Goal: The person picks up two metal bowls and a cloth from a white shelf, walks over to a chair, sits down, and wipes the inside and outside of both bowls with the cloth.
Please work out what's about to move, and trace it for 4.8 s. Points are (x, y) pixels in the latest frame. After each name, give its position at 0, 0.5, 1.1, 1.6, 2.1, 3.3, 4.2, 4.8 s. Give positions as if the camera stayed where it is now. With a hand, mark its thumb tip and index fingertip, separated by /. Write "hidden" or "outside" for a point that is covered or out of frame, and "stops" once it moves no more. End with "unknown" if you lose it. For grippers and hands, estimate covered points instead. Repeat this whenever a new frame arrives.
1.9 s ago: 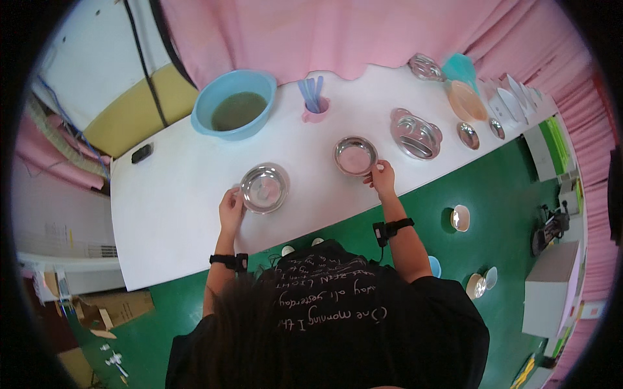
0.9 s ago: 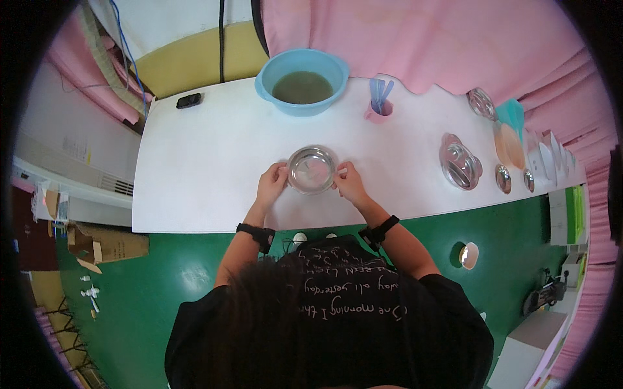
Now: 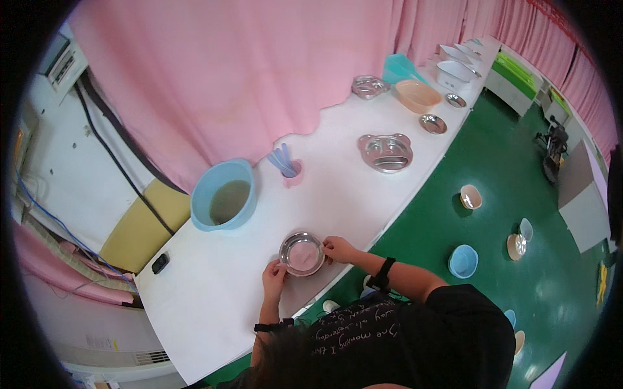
round steel bowl: (302, 254) (375, 237) (437, 206) (439, 167) (425, 155) (425, 151) hidden hidden
round steel bowl: (433, 124) (433, 124) (433, 124) (433, 124) (433, 124) (430, 125) (434, 141) (431, 142)
left hand: (284, 265)/(283, 260) (357, 248)/(353, 243) (423, 210)/(418, 207) (427, 166)/(424, 166) (415, 160)/(412, 159) stops
right hand: (322, 248)/(323, 249) (396, 235)/(395, 234) (452, 207)/(451, 210) (453, 171)/(452, 173) (439, 153)/(437, 155) (436, 133)/(437, 137) (438, 144)/(439, 146) (436, 147)/(440, 150)

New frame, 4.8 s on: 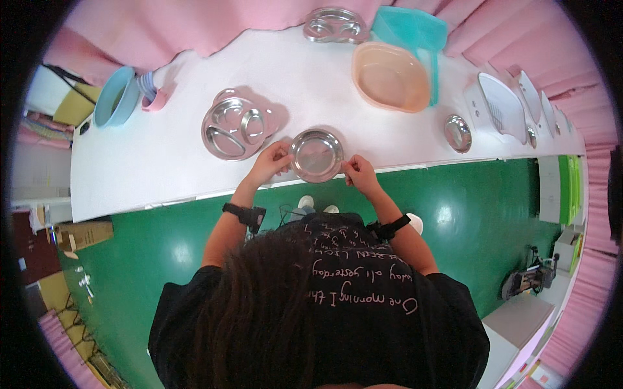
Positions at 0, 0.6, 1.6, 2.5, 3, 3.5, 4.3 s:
round steel bowl: (458, 133) (458, 133) (431, 119) (317, 157) (317, 155) (365, 158) (481, 191)
left hand: (292, 157)/(290, 152) (285, 159)/(284, 153) (289, 154)/(288, 147) (291, 158)/(293, 154) (291, 160)/(292, 150) (337, 157)/(337, 146) (470, 181)/(469, 175)
right hand: (343, 163)/(348, 169) (456, 155)/(455, 158) (438, 139)/(442, 139) (340, 168)/(346, 165) (339, 163)/(343, 161) (379, 170)/(381, 169) (482, 204)/(480, 207)

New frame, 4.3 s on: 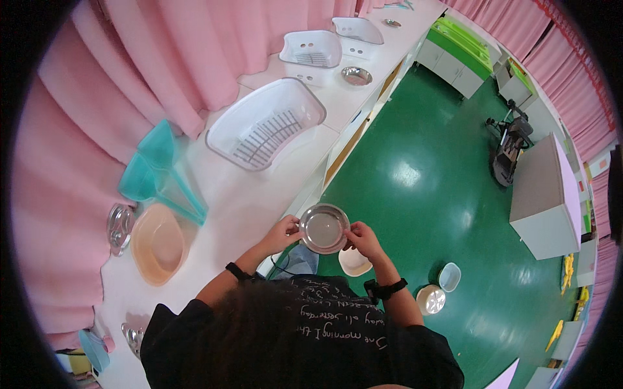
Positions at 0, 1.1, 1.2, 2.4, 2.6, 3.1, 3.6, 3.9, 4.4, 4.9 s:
round steel bowl: (324, 229) (344, 121) (344, 120) (335, 121) (336, 132) hidden hidden hidden hidden hidden
round steel bowl: (356, 76) (356, 76) (356, 76) (347, 80) (348, 100) (344, 108) (343, 109) (352, 107) (390, 89) (410, 65)
left hand: (304, 233)/(301, 225) (334, 131)/(327, 127) (334, 130)/(327, 126) (327, 131)/(320, 128) (324, 128)/(320, 127) (321, 128)/(318, 129) (323, 128)/(317, 129) (332, 123)/(327, 125) (373, 97)/(368, 97) (397, 73)/(394, 72)
right hand: (346, 231)/(349, 231) (357, 115)/(357, 117) (356, 113)/(356, 115) (357, 92)/(357, 91) (355, 105)/(352, 104) (352, 113)/(349, 108) (351, 114)/(347, 110) (359, 115)/(355, 111) (396, 102)/(395, 101) (418, 79)/(419, 78)

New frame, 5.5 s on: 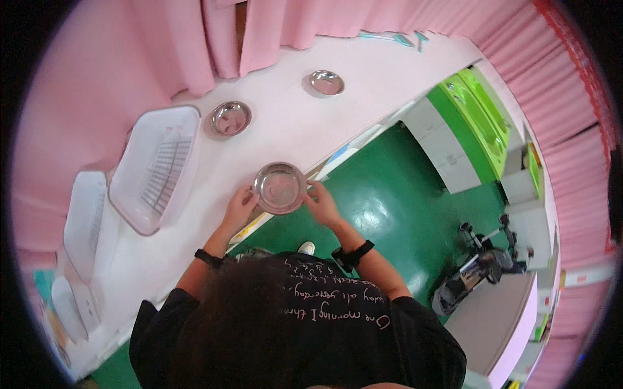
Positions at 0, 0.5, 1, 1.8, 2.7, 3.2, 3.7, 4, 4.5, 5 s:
round steel bowl: (279, 188) (264, 175) (263, 176) (264, 177) hidden hidden hidden hidden hidden hidden
round steel bowl: (231, 119) (231, 119) (231, 119) (245, 121) (263, 174) (261, 178) (264, 193) hidden hidden hidden
round steel bowl: (326, 83) (326, 83) (326, 83) (326, 83) (326, 83) (328, 85) (261, 156) (262, 171) (260, 178) (228, 271)
left hand: (257, 197)/(256, 189) (248, 190)/(243, 184) (246, 190)/(242, 185) (248, 192)/(242, 185) (248, 194)/(240, 186) (245, 196)/(239, 189) (227, 187)/(236, 186) (237, 189)/(239, 188) (251, 194)/(246, 197) (231, 284)/(231, 285)
right hand: (303, 195)/(307, 183) (287, 175)/(286, 163) (276, 145)/(277, 147) (265, 120)/(267, 125) (289, 157)/(293, 159) (335, 95)/(337, 98) (277, 144)/(272, 140) (274, 158)/(268, 154) (270, 162)/(265, 161) (230, 244)/(221, 240)

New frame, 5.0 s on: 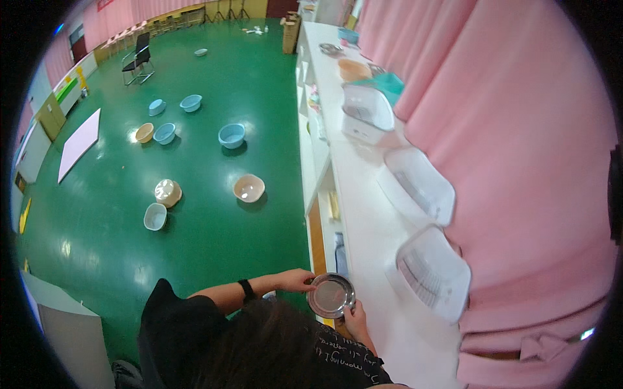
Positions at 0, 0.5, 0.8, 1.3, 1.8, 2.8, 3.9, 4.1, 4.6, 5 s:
round steel bowl: (331, 296) (263, 196) (255, 154) (256, 86) (260, 57) (262, 27) (266, 12) (265, 12) (269, 9) (272, 8)
left hand: (316, 289)/(312, 285) (254, 204)/(252, 207) (249, 166)/(247, 170) (244, 103)/(245, 108) (255, 70)/(254, 75) (256, 37)/(256, 39) (261, 19)/(261, 20) (260, 18)/(260, 20) (265, 14)/(265, 15) (268, 13)/(268, 14)
right hand: (345, 306)/(350, 300) (285, 208)/(287, 205) (273, 161)/(274, 161) (267, 98)/(267, 100) (270, 67)/(269, 67) (267, 34)/(266, 37) (269, 17)/(269, 19) (268, 16)/(268, 18) (278, 12)/(277, 13) (306, 16)/(309, 16)

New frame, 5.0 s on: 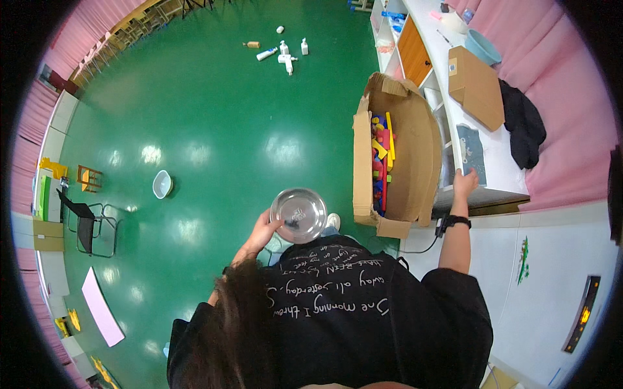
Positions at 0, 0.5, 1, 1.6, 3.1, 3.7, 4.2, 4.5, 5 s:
round steel bowl: (298, 215) (302, 190) (284, 199) (214, 225) (111, 247) (89, 229) (71, 209) (64, 200) (66, 199)
blue-grey patterned cloth: (471, 152) (471, 152) (471, 150) (392, 133) (136, 142) (116, 144) (88, 152) (79, 156) (83, 163)
left hand: (284, 221)/(285, 208) (288, 196)/(288, 186) (270, 209)/(268, 199) (205, 237)/(204, 230) (110, 255)/(113, 255) (87, 236)/(89, 235) (70, 216)/(71, 215) (63, 207)/(63, 205) (64, 203)/(65, 205)
right hand: (460, 171)/(470, 170) (461, 160)/(476, 158) (466, 160)/(473, 157) (408, 128)/(413, 130) (132, 131)/(136, 129) (115, 134)/(117, 134) (87, 145)/(88, 146) (78, 150)/(80, 150) (82, 166)/(85, 164)

